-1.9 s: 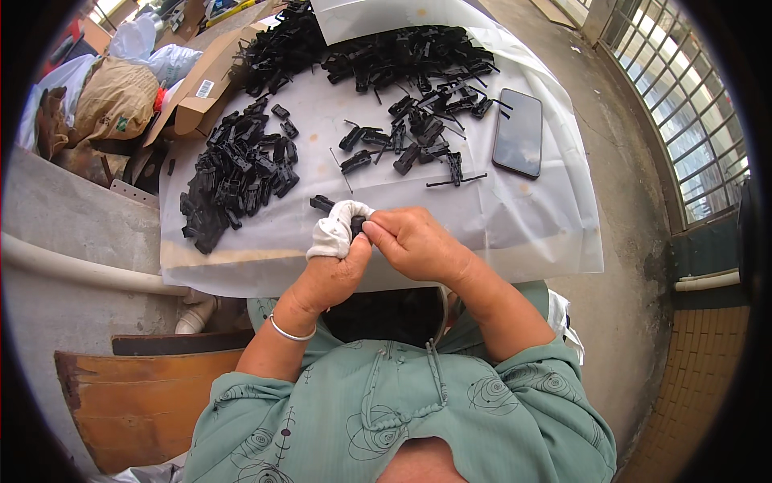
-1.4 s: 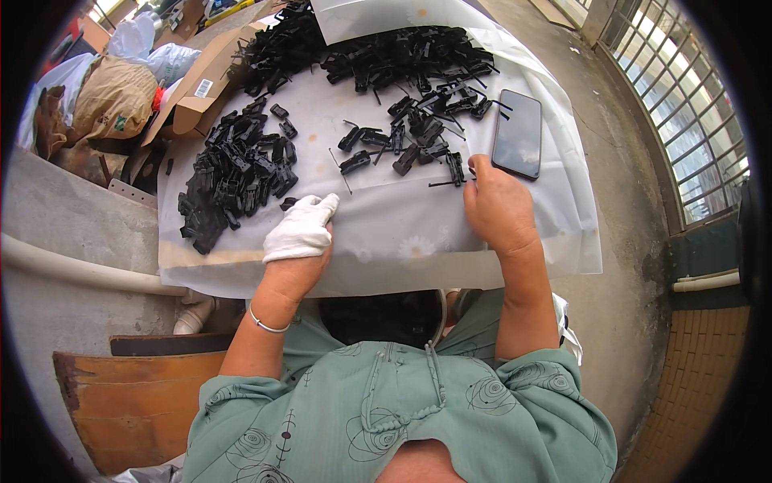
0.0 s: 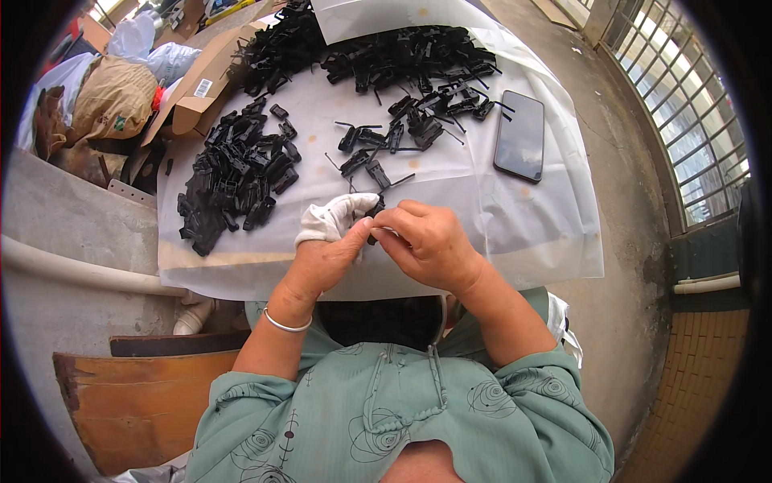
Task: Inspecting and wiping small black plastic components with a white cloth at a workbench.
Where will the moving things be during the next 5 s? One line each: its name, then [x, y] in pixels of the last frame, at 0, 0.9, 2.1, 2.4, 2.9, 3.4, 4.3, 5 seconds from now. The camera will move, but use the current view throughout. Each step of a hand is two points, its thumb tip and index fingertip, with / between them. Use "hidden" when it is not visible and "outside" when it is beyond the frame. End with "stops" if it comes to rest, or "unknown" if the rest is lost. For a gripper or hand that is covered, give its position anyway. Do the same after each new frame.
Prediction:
black plastic clip with prongs: [375, 215] [368, 221] [360, 227] [353, 224] [350, 232] hidden hidden hidden
black plastic clip with prongs: hidden hidden [348, 195] [348, 195] [348, 195] [348, 195] [356, 188] [346, 221]
left hand: [370, 219]/[368, 198] [372, 231]/[371, 204] [364, 243]/[375, 218] [360, 235]/[368, 211] [357, 242]/[365, 221] [289, 209]/[273, 168] [345, 213]/[334, 194] [338, 221]/[345, 204]
right hand: [381, 232]/[385, 224] [380, 218]/[393, 229] [369, 232]/[382, 225] [369, 229]/[381, 236] [361, 229]/[374, 240] [376, 202]/[388, 198] [368, 221]/[368, 214] [363, 258]/[359, 250]

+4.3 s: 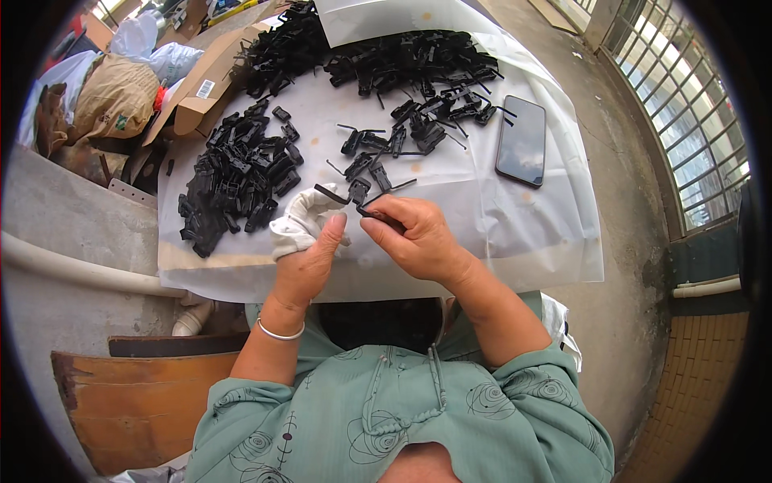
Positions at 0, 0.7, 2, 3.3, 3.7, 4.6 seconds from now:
black plastic clip with prongs: [358, 192] [348, 225] [349, 224] [356, 228] [351, 229] [342, 231]
left hand: [346, 216]/[335, 197] [340, 224]/[347, 208] [345, 225]/[346, 213] [360, 240]/[359, 213] [358, 238]/[356, 215] [343, 228]/[352, 204]
right hand: [369, 225]/[369, 218] [364, 262]/[360, 254] [349, 263]/[358, 253] [368, 228]/[378, 238] [361, 226]/[372, 237] [376, 239]/[368, 231]

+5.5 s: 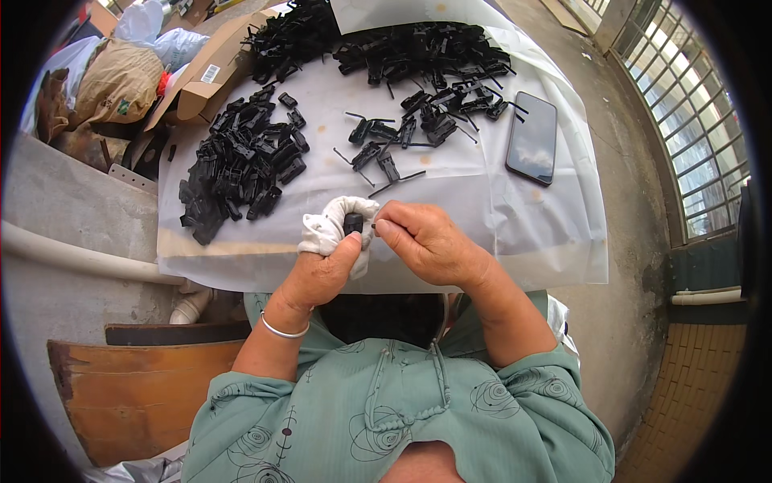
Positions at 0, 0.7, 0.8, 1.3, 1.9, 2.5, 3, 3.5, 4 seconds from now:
black plastic clip with prongs: [388, 168] [388, 168] [388, 168] [391, 177] [361, 200] [381, 206] [382, 203] [383, 216] [377, 215]
left hand: [361, 240]/[371, 215] [357, 237]/[366, 212] [355, 237]/[364, 212] [344, 204]/[338, 180] [350, 195]/[351, 186] [371, 213]/[377, 195] [373, 211]/[379, 194] [377, 229]/[378, 203] [378, 223]/[377, 205]
right hand: [379, 226]/[384, 229] [360, 224]/[369, 231] [361, 224]/[368, 233] [412, 194]/[414, 186] [379, 228]/[377, 217] [361, 250]/[362, 227] [378, 220]/[383, 211] [380, 214]/[392, 213] [391, 205]/[392, 207]

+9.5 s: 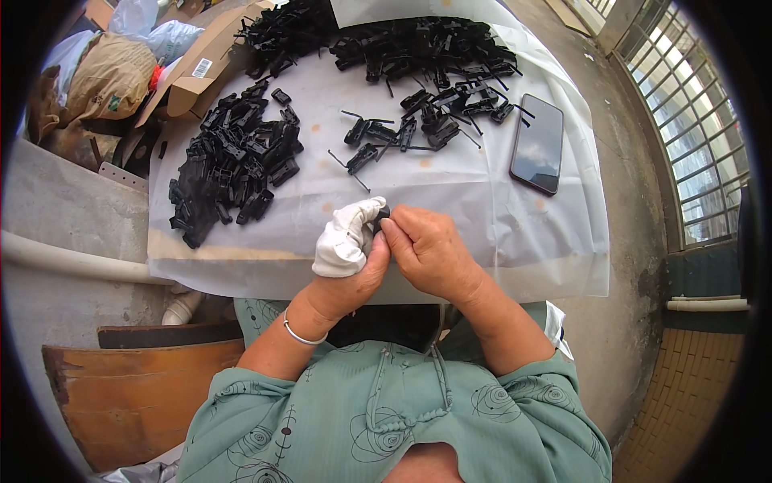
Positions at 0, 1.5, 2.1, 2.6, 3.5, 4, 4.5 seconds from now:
black plastic clip with prongs: [380, 219] [353, 233] [289, 188] hidden hidden hidden hidden
bunch of black plastic clips: hidden hidden [473, 59] [473, 59] [474, 61] [458, 68] [439, 148]
left hand: [381, 234]/[378, 205] [360, 246]/[372, 224] [301, 202]/[289, 160] [305, 317]/[309, 299] [369, 332]/[375, 318] [375, 325]/[377, 319] [369, 321]/[375, 307]
right hand: [387, 223]/[399, 232] [374, 237]/[381, 246] [361, 237]/[378, 245] [376, 194]/[389, 184] [484, 62]/[486, 63] [449, 50]/[454, 50] [423, 112]/[424, 108]

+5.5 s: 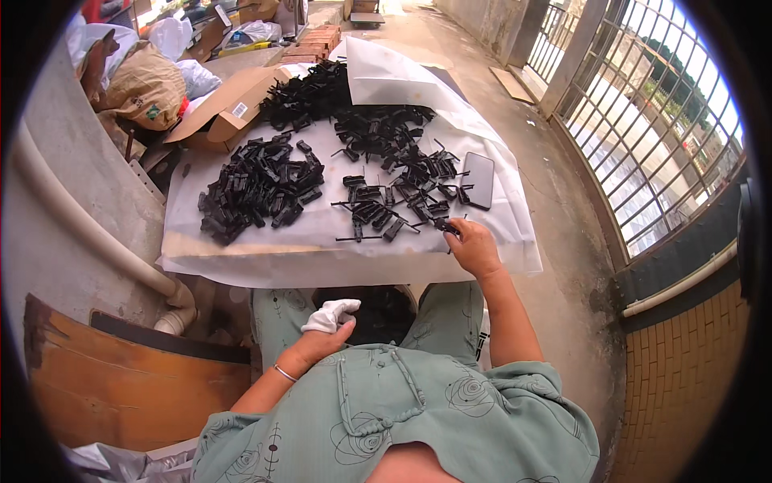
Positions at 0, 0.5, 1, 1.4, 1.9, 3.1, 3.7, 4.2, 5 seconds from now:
black plastic clip with prongs: [445, 226] [355, 272] [368, 275] [358, 283] [356, 283] [342, 278] [350, 288] [349, 278] [279, 239]
black plastic clip with prongs: [357, 229] [357, 229] [357, 229] [357, 229] [357, 229] [357, 229] [357, 229] [357, 229] [344, 243]
left hand: [349, 325]/[355, 305] [354, 273]/[355, 263] [363, 289]/[364, 270] [359, 292]/[360, 270] [358, 290]/[354, 267] [346, 282]/[348, 259] [359, 297]/[364, 280] [354, 290]/[358, 276] [341, 250]/[333, 232]
right hand: [447, 234]/[450, 220] [360, 288]/[368, 282] [360, 274]/[373, 284] [369, 282]/[372, 287] [359, 276]/[366, 286] [375, 290]/[374, 285] [370, 285]/[373, 291] [356, 280]/[365, 284] [368, 260]/[369, 258]

